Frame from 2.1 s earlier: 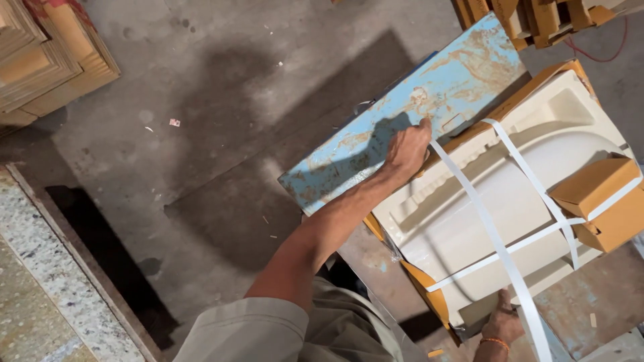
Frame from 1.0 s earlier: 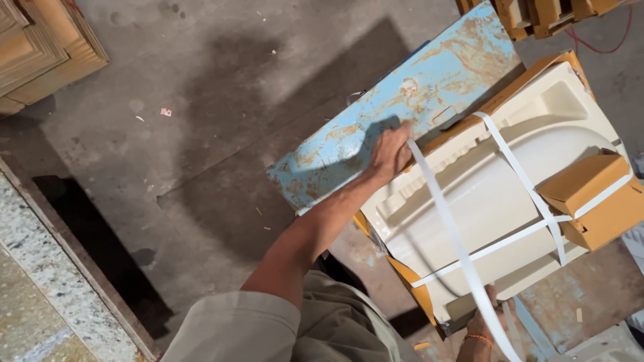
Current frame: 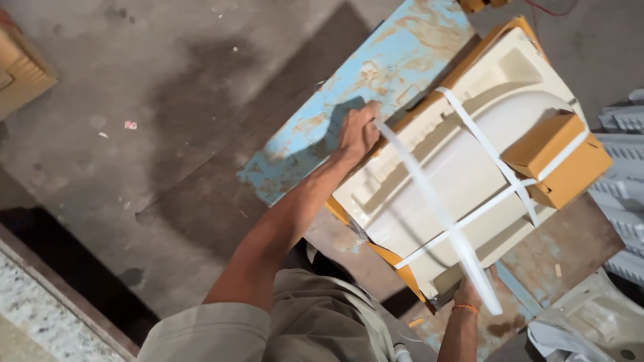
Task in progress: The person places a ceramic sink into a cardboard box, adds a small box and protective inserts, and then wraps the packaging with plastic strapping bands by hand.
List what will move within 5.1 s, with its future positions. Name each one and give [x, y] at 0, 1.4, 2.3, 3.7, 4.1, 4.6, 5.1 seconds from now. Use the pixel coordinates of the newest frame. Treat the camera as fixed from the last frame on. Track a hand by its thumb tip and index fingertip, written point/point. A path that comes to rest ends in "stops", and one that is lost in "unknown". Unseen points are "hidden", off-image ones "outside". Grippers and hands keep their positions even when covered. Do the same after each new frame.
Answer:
cream ceramic pan in cardboard tray with small box strapped on: [468, 171] [474, 166] [483, 164] [481, 182] [485, 182] [475, 179] [474, 182]
white plastic strapping band: [441, 211] [471, 210] [473, 199] [462, 187] [465, 184] [459, 185] [456, 186]
left hand: [375, 114]/[377, 122] [381, 124]/[383, 125] [390, 115]/[393, 122] [368, 191]/[346, 177] [362, 183]/[345, 173] [362, 183]/[344, 174] [360, 183]/[344, 168]
right hand: [471, 256]/[474, 258] [472, 255]/[482, 254] [477, 257]/[486, 253] [470, 253]/[496, 255] [469, 253]/[486, 255] [457, 267]/[466, 274] [460, 269]/[468, 277]

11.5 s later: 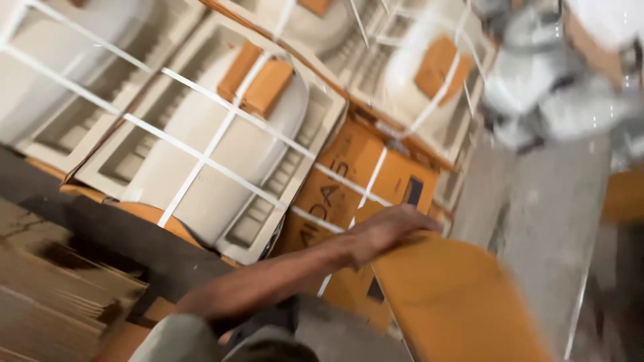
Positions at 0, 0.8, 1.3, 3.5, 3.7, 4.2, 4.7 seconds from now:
cream ceramic pan in cardboard tray with small box strapped on: [458, 302] [386, 256] [381, 228] hidden hidden hidden hidden
white plastic strapping band: hidden [388, 262] [372, 246] hidden hidden hidden hidden
left hand: [423, 229]/[431, 248] [336, 253]/[313, 250] [320, 227]/[305, 209] outside outside outside outside

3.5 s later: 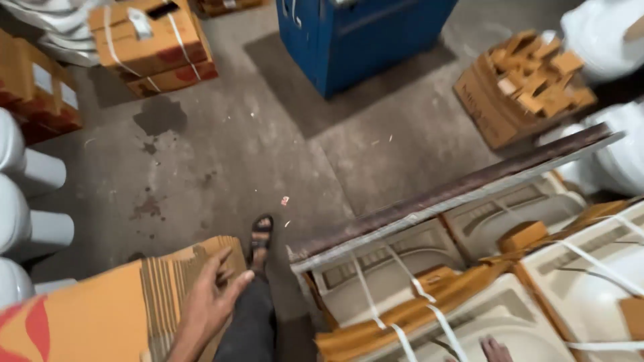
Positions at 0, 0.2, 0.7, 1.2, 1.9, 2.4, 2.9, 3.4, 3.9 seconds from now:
small orange cardboard box: hidden hidden hidden hidden [552, 94] [579, 62] outside outside outside
left hand: [252, 284]/[233, 258] [229, 197]/[215, 179] [274, 81]/[267, 67] outside/[391, 2] [449, 16]/[436, 18] [461, 20]/[445, 25] outside outside outside

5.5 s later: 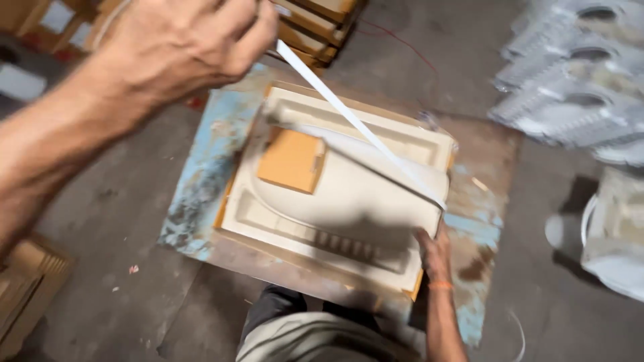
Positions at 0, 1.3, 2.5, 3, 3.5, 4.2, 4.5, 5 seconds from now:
cream ceramic pan in cardboard tray: [342, 186] [342, 186] [342, 186] [342, 186] [342, 186] [342, 186] [333, 178] [313, 172]
white plastic strapping band: [357, 123] [300, 134] [353, 131] [375, 137] [364, 141] [363, 159] [359, 158] [341, 153]
left hand: [223, 26]/[237, 4] [137, 98]/[137, 92] [211, 137]/[208, 127] [238, 156]/[236, 145] [246, 153]/[245, 152] [238, 160]/[245, 150] [202, 193]/[196, 188] [280, 250]/[296, 265]
right hand: [418, 227]/[428, 215] [438, 221]/[441, 212] unknown

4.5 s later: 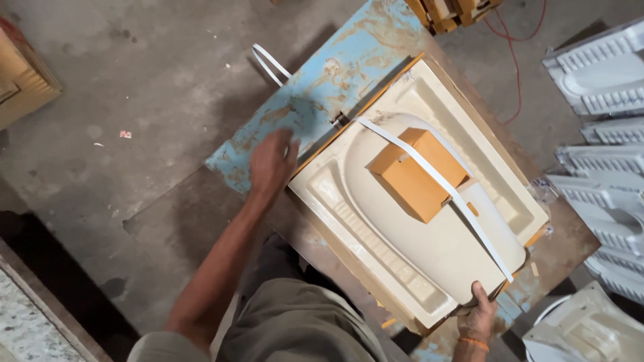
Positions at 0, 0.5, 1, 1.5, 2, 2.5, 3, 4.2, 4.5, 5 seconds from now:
cream ceramic pan in cardboard tray: [420, 196] [425, 194] [421, 182] [416, 189] [432, 210] [435, 206] [397, 192] [408, 202] stops
small orange cardboard box: [419, 174] [420, 164] [421, 163] [419, 169] [441, 171] [511, 199] [468, 174] [479, 177] stops
white plastic strapping band: [438, 177] [428, 165] [423, 172] [429, 176] [454, 166] [529, 216] [470, 205] [451, 214] stops
white plastic strapping band: hidden hidden hidden hidden hidden hidden hidden [505, 294] outside [413, 182]
left hand: [294, 146]/[289, 135] [326, 230]/[326, 246] [363, 237]/[345, 248] [372, 240]/[339, 232] [358, 236]/[340, 233] [384, 168]/[381, 160] [362, 137]/[361, 129] [381, 251]/[383, 237] outside [365, 126]/[381, 119]
right hand: [476, 284]/[479, 272] [560, 208]/[569, 204] [478, 157]/[493, 130] [465, 157]/[488, 139] [506, 189]/[526, 187] unknown

